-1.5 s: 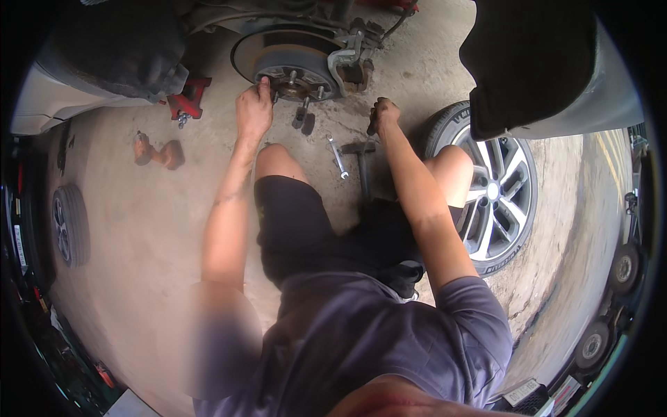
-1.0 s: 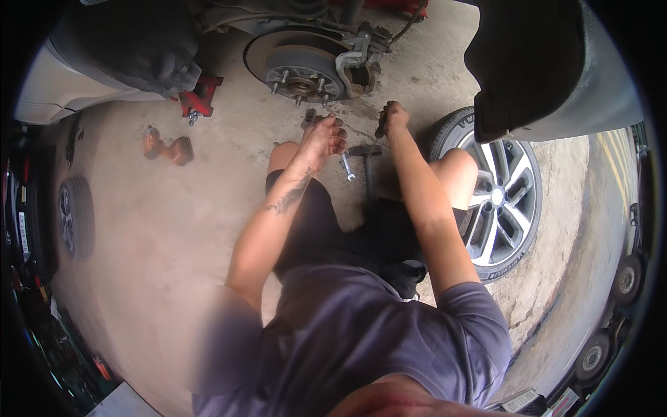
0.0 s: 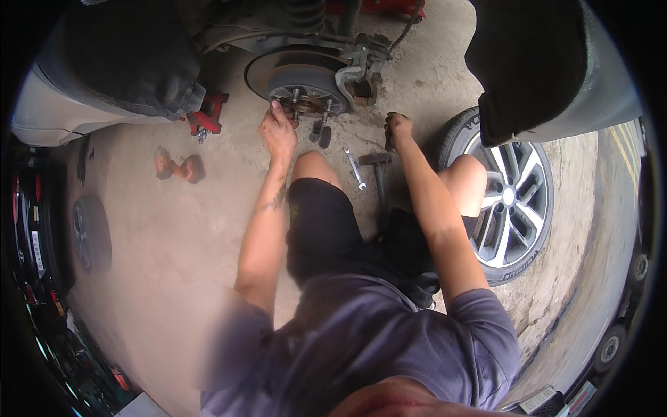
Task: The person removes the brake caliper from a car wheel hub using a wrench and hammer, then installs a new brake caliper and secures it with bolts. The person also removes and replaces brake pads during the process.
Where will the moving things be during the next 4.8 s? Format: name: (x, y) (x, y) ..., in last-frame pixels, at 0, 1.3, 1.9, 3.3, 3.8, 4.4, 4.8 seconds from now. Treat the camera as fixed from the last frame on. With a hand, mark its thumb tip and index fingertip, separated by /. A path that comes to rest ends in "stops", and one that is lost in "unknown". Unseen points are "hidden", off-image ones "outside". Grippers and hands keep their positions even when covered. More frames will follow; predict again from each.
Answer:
brake rotor with wheel studs: (303, 83) (301, 86) (300, 84) (301, 80) (312, 84) (299, 83) (285, 83)
left hand: (277, 104)/(287, 112) (318, 104)/(287, 87) (272, 102)/(290, 111) (281, 96)/(273, 105) (334, 106)/(339, 115) (293, 104)/(265, 92) (268, 106)/(260, 106)
right hand: (391, 116)/(386, 115) (385, 117)/(382, 120) (379, 123)/(379, 128) (377, 121)/(380, 122) (372, 117)/(374, 120) (373, 117)/(374, 118) (350, 110)/(354, 103)

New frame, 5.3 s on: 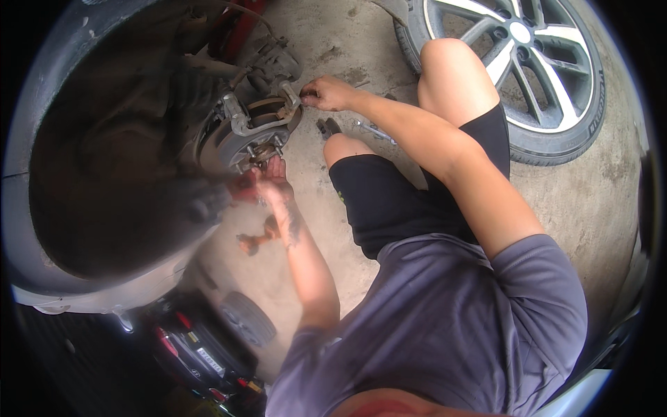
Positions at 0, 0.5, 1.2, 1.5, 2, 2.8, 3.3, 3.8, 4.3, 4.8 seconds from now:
gray rag: hidden hidden hidden hidden (355, 205) (316, 255) (279, 246) (290, 227) (288, 257) (277, 260)
left hand: (249, 170)/(260, 161) (279, 141)/(296, 134) (303, 187)/(313, 184) (301, 194)/(316, 193) (360, 209)/(350, 208) (307, 260)/(303, 249) (272, 265)/(268, 251) (289, 247)/(296, 213) (294, 254)/(279, 253) (272, 273)/(270, 261)
right hand: (306, 101)/(305, 96) (311, 117)/(325, 109) (315, 184)/(327, 180) (296, 187)/(322, 173) (351, 87)/(345, 86) (379, 126)/(377, 126) (364, 144)/(354, 138) (287, 231)/(294, 219) (274, 259)/(271, 262) (289, 274)/(292, 266)

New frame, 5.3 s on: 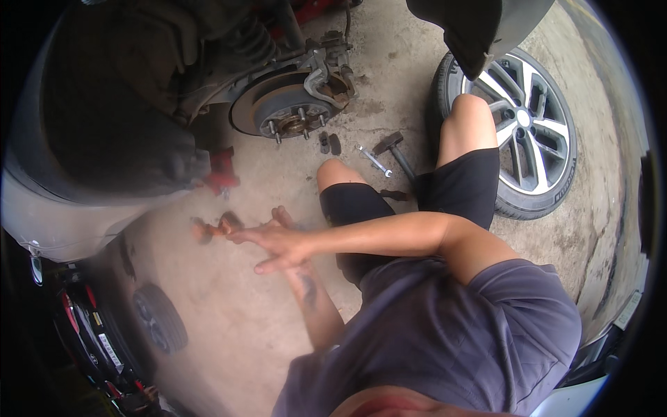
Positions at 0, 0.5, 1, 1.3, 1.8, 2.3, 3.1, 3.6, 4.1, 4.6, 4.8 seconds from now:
silver combination wrench: (375, 162) (375, 162) (375, 162) (375, 162) (375, 162) (375, 162) (361, 155) (361, 155) (327, 157) (349, 140) (336, 149)
gray rag: (273, 227) (269, 232) (265, 248) (287, 235) (304, 280) hidden hidden hidden (368, 301) (374, 303) (373, 303)
left hand: (262, 243)/(253, 231) (275, 231)/(271, 217) (256, 242)/(263, 230) (286, 227)/(282, 218) (294, 280)/(291, 273) (364, 303)/(365, 301) (372, 294)/(374, 292) (369, 297)/(370, 295) (371, 295)/(367, 294) stops
right hand: (258, 270)/(232, 239) (291, 234)/(280, 212) (296, 247)/(277, 231) (323, 240)/(293, 231) (388, 164)/(392, 162) (385, 163)/(389, 159) (375, 160)/(383, 151) (379, 157)/(385, 149) (346, 156)/(347, 150) (367, 146)/(372, 139) (355, 154)/(358, 145)

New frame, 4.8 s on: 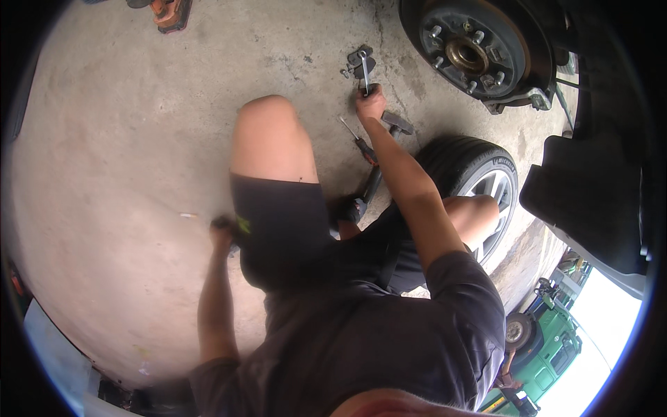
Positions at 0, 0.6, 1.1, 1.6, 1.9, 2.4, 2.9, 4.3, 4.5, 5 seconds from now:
silver combination wrench: (365, 73) (352, 136) (334, 146) (306, 163) (255, 237) (201, 327) hidden (576, 233) (593, 211) (570, 204)
hammer with gray handle: (388, 144) (388, 144) (388, 144) (388, 144) (388, 144) (393, 147) (463, 367) (534, 298) (550, 276) (574, 235)
red and black screwdriver: (361, 143) (356, 130) (340, 145) (316, 169) (264, 226) (211, 323) hidden (571, 238) hidden hidden
gray rag: (223, 227) (232, 226) (233, 220) (231, 215) (294, 256) (235, 334) hidden (559, 252) (581, 222) (588, 183)
left hand: (229, 225)/(227, 219) (239, 218)/(236, 215) (246, 220)/(233, 218) (239, 211)/(241, 199) (282, 247)/(301, 241) (223, 326)/(237, 329) (227, 306)/(237, 309) (566, 241)/(558, 243) (584, 218)/(579, 220) (565, 216)/(561, 217)
right hand: (358, 91)/(369, 90) (358, 150)/(369, 141) (332, 139)/(340, 134) (318, 182)/(325, 184) (294, 277)/(294, 253) (371, 166)/(374, 169) (436, 376)/(436, 369) (521, 315)/(518, 317) (536, 294)/(533, 297) (569, 236)/(569, 240)

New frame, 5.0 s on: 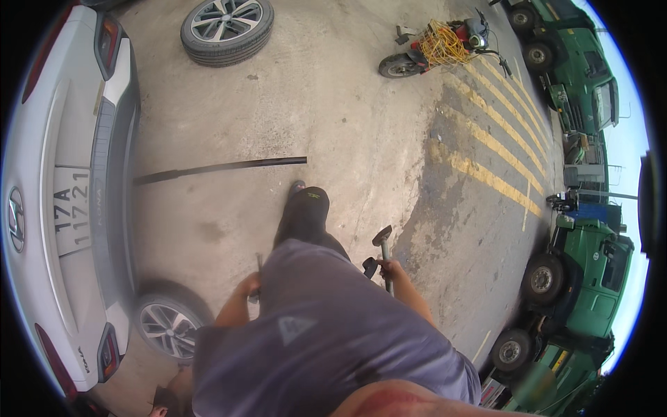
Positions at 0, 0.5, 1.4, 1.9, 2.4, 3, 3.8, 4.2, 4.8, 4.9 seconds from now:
silver combination wrench: (260, 266) (260, 124) (157, 15) (119, 18) (102, 35) (115, 78) (109, 98) (109, 91) (110, 105) (108, 106)
hammer with gray handle: (386, 253) (342, 141) outside outside outside (115, 67) (114, 84) stops
red and black screwdriver: hidden hidden hidden (119, 10) (109, 17) (104, 54) (103, 92) (106, 82) stops
gray rag: (214, 239) (275, 80) outside outside (92, 10) (104, 56) (95, 62) (95, 50) (116, 56) (114, 58)
left hand: (267, 281)/(268, 283) (279, 128)/(278, 136) (168, 7)/(170, 19) (123, 9)/(131, 13) (106, 26)/(113, 22) (117, 70)/(122, 69) (111, 92)/(115, 92) (109, 86)/(107, 88) (111, 100)/(110, 107) (110, 101)/(108, 108)
right hand: (375, 260)/(381, 264) (392, 134)/(399, 138) outside outside outside (116, 61)/(115, 62) (108, 90)/(108, 95) (114, 81)/(112, 92) (122, 67)/(123, 75) (119, 69)/(119, 76)

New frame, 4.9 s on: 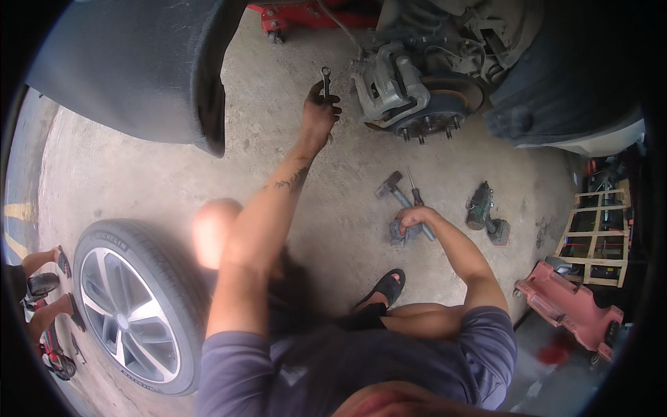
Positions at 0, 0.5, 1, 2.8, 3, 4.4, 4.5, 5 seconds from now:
silver combination wrench: (326, 85) (335, 69) (314, 103) (338, 100) (340, 100) (338, 98) (336, 98) (329, 100)
hammer with gray handle: (402, 199) (402, 199) (402, 199) (365, 182) (359, 162) (383, 174) (384, 166) (335, 167)
gray rag: (403, 230) (389, 228) (373, 244) (403, 231) stops
left hand: (330, 98)/(327, 84) (335, 74)/(339, 64) (329, 81)/(334, 72) (349, 66)/(353, 73) (351, 67)/(353, 75) (350, 65)/(350, 75) (349, 68)/(349, 74) (344, 68)/(343, 75)
right hand: (403, 234)/(401, 223) (385, 232)/(383, 212) (344, 247)/(341, 236) (362, 167)/(358, 178) (360, 143)/(353, 153) (385, 155)/(380, 161) (384, 152)/(378, 156) (332, 157)/(332, 164)

